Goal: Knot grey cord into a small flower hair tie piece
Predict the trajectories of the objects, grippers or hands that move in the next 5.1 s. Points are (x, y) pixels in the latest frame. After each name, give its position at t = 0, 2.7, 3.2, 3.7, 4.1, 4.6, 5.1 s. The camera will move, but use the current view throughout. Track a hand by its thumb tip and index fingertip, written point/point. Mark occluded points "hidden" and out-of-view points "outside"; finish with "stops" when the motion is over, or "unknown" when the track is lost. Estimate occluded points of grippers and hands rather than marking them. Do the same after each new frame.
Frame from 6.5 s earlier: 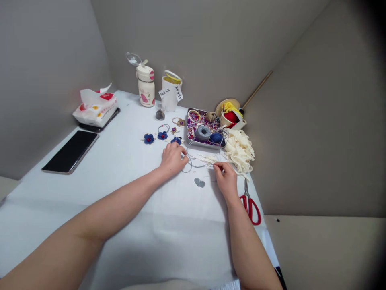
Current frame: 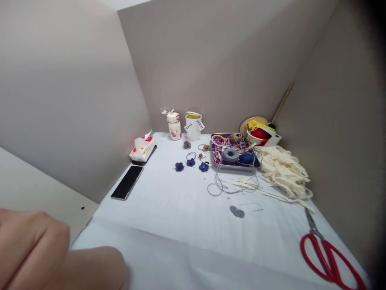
thin grey cord: (220, 188) (220, 188) (222, 187) (223, 188) (218, 184) (211, 178) (214, 183)

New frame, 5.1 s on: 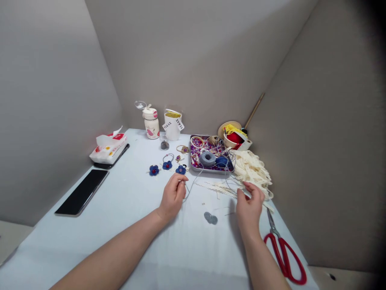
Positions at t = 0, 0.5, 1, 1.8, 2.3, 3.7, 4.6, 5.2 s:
thin grey cord: (189, 188) (201, 194) (200, 197) (200, 196) (200, 199) stops
left hand: (182, 183)/(187, 182) (203, 198)/(202, 200) (205, 205)/(204, 206) (206, 200)/(206, 201) (204, 201)/(200, 207) (203, 203)/(199, 206) stops
right hand: (241, 189)/(244, 183) (211, 199)/(208, 196) (209, 203)/(204, 202) (208, 205)/(203, 203) (207, 204)/(204, 204) stops

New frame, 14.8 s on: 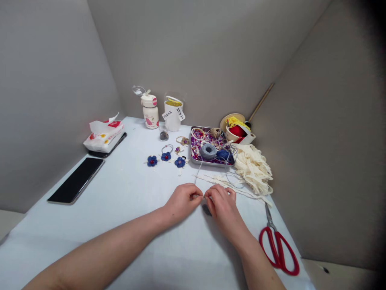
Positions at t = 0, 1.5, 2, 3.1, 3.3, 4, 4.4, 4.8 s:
left hand: (199, 198)/(203, 201) (204, 191)/(203, 193) (204, 195)/(207, 195) (205, 191)/(203, 194) (205, 192)/(204, 194) (201, 197)/(204, 198) (200, 200)/(204, 203) (201, 199)/(205, 202)

